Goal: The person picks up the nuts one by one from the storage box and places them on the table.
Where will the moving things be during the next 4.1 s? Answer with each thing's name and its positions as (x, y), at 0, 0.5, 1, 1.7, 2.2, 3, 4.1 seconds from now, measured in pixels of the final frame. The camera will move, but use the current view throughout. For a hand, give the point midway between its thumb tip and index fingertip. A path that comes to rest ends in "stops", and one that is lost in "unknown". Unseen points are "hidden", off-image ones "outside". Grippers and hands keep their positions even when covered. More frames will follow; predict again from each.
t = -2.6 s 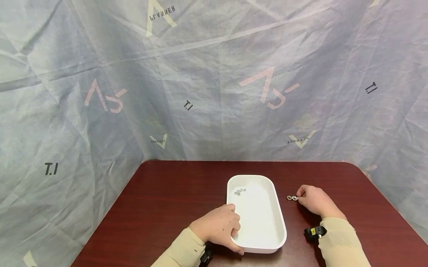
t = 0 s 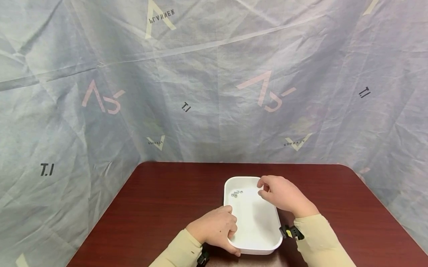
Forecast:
small silver hex nut: (235, 196) (235, 196) (235, 196) (236, 196) (237, 197) (239, 199) (241, 202)
right hand: (260, 191) (242, 193) (239, 197) (238, 199) (240, 201) (244, 204) (246, 207)

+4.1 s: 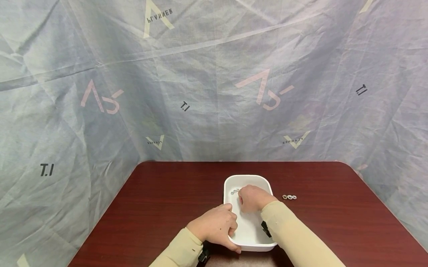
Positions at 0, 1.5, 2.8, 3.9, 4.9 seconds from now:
small silver hex nut: (241, 200) (253, 188) (289, 189) (298, 196) (298, 197)
right hand: (246, 205) (255, 190) (291, 192) (302, 197) (300, 197)

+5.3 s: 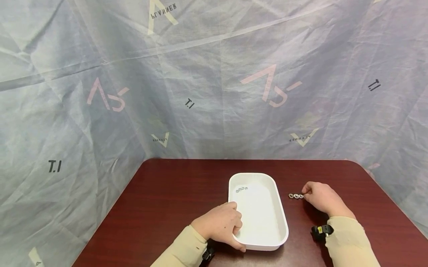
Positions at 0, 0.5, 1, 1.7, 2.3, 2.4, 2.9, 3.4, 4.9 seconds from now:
right hand: (307, 195) (296, 190) (285, 191) (269, 188) (254, 187) (252, 187) (246, 190) (248, 194) (253, 198)

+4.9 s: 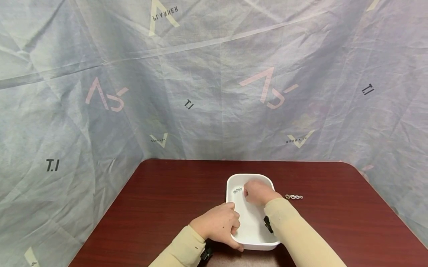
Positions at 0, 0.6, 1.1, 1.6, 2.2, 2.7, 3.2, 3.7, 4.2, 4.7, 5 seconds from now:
small silver hex nut: (245, 193) (245, 194) (244, 192) (249, 186) (265, 181) (279, 185) (294, 189) (303, 191) (303, 199) stops
right hand: (250, 198) (250, 199) (248, 194) (251, 189) (266, 182) (282, 186) (297, 191) (305, 193) (306, 200) stops

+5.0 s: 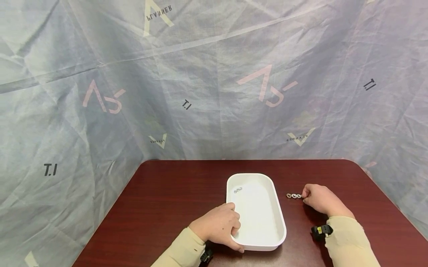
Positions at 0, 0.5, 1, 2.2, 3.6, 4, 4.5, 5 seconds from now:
right hand: (307, 199) (300, 194) (288, 191) (251, 189) (245, 193) (245, 194) (248, 197) (250, 197)

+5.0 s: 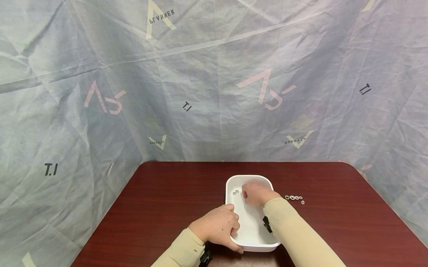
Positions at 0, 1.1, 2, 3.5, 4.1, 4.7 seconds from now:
small silver hex nut: (244, 194) (245, 196) (248, 190) (287, 186) (296, 194) (299, 199)
right hand: (249, 198) (250, 201) (251, 193) (290, 189) (299, 197) (302, 203)

